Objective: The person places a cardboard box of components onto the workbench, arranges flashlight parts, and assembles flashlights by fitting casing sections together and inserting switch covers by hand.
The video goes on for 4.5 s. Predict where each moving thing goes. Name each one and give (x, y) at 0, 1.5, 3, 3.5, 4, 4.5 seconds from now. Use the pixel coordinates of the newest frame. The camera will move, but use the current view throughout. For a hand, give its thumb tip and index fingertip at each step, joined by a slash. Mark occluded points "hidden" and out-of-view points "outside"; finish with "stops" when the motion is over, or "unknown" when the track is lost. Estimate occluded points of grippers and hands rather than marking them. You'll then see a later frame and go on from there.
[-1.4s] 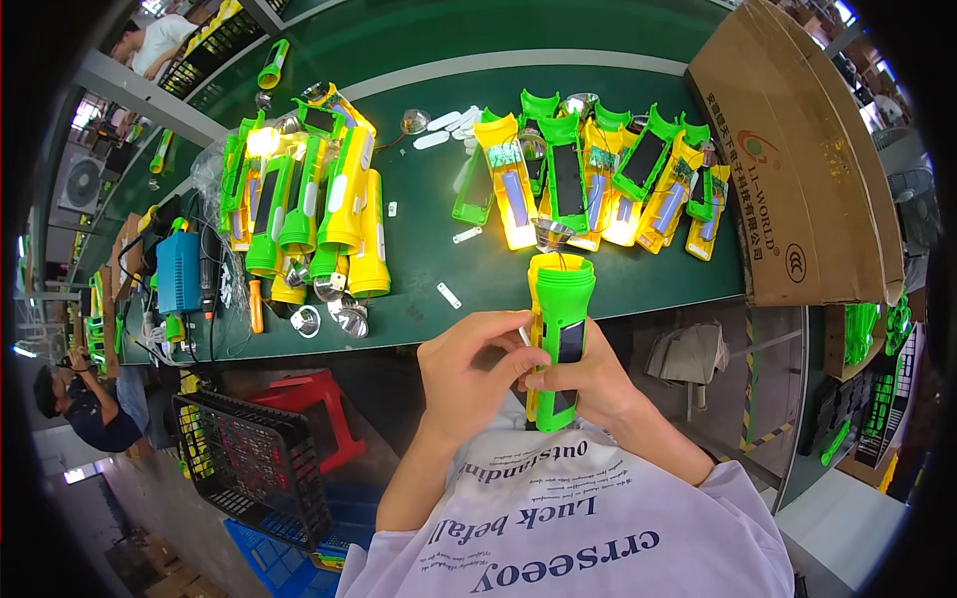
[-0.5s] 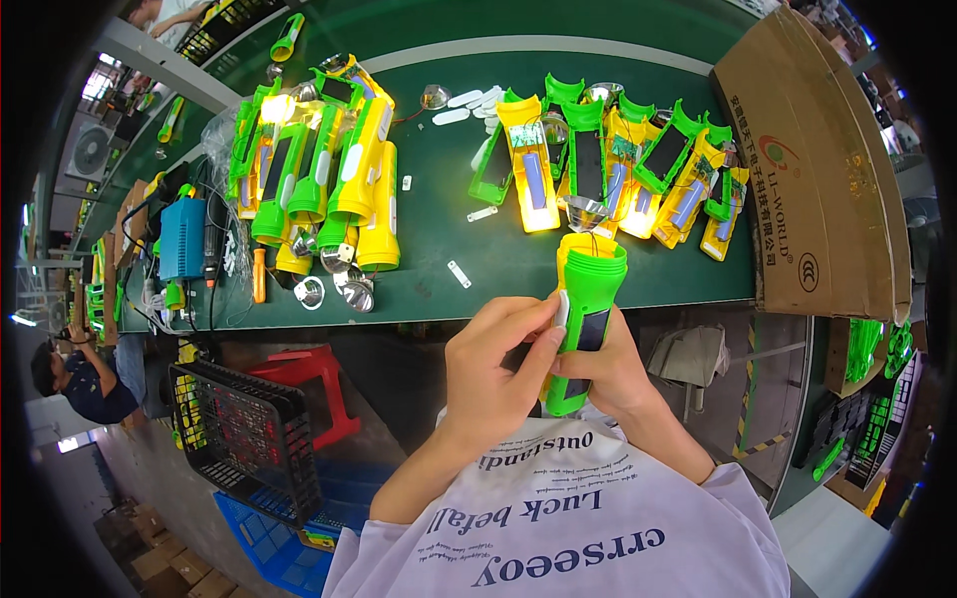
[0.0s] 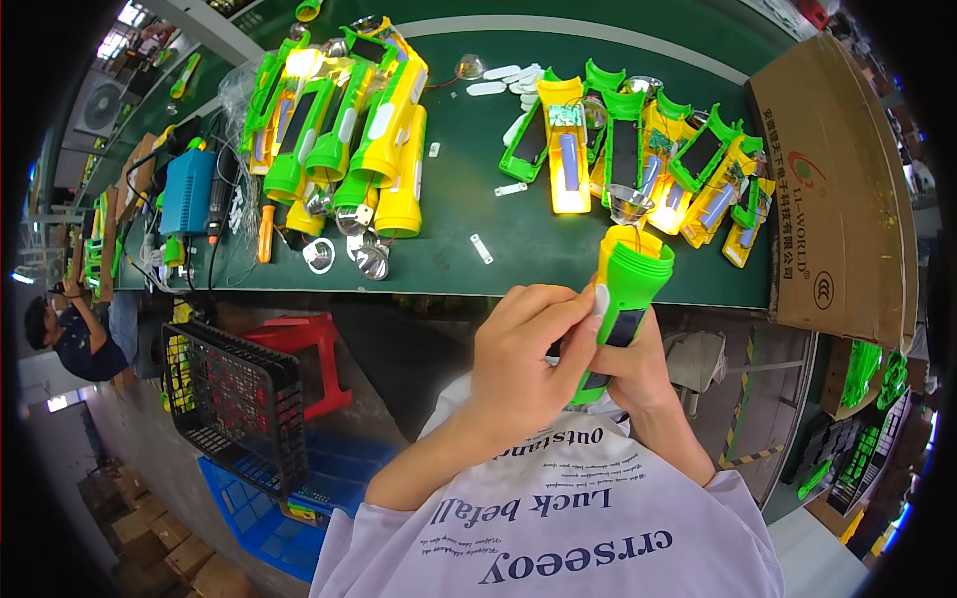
green and yellow flashlight: (619, 311) (568, 321) (569, 340) (524, 266) (499, 294) (503, 245)
white oval plastic cover: (600, 302) (550, 329) (577, 326) (483, 258) (456, 288) (479, 244)
left hand: (585, 324)/(588, 299) (588, 321)/(543, 331) (525, 285)/(578, 256) (527, 349)/(507, 303) (539, 386)/(543, 310) (553, 365)/(557, 322)
right hand: (576, 358)/(576, 311) (543, 370)/(549, 312) (570, 382)/(537, 365) (550, 344)/(533, 244) (532, 356)/(504, 275) (517, 337)/(519, 247)

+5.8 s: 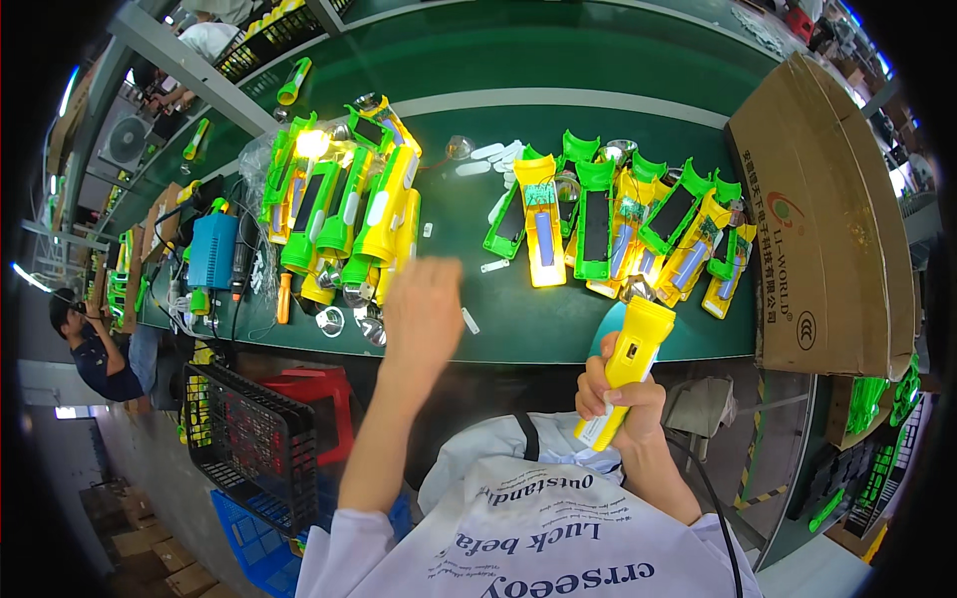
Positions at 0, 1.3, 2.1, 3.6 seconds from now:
green and yellow flashlight: (625, 371) (612, 387) (572, 396) (565, 393)
left hand: (457, 288)/(460, 286) (459, 281)/(475, 267) (544, 393)/(552, 387) (555, 376)/(552, 352)
right hand: (611, 400)/(607, 350) (597, 416)/(595, 372) (569, 435)/(550, 392) (552, 430)/(540, 400)

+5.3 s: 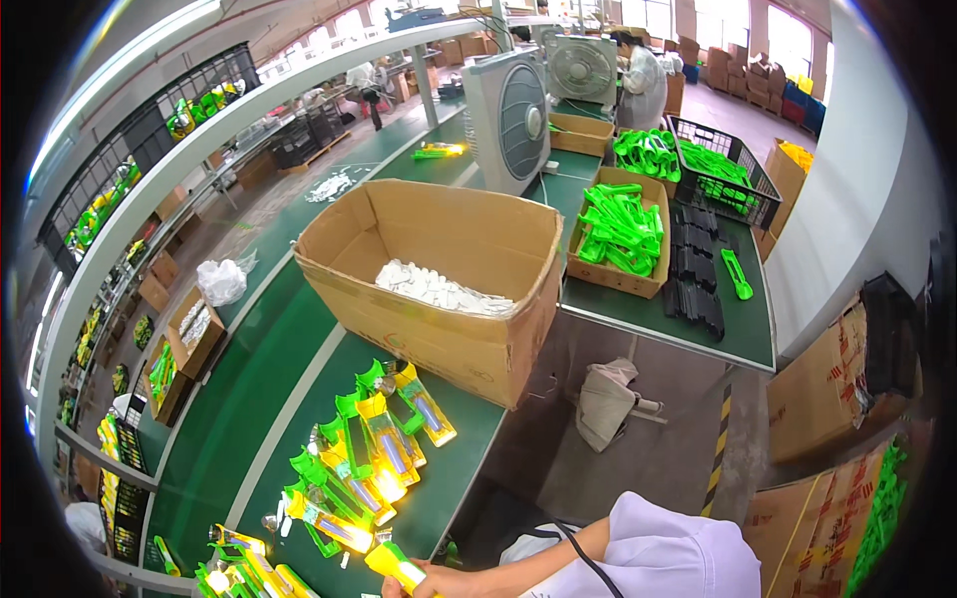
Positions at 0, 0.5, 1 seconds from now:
green and yellow flashlight: (407, 576) (410, 576) (428, 581)

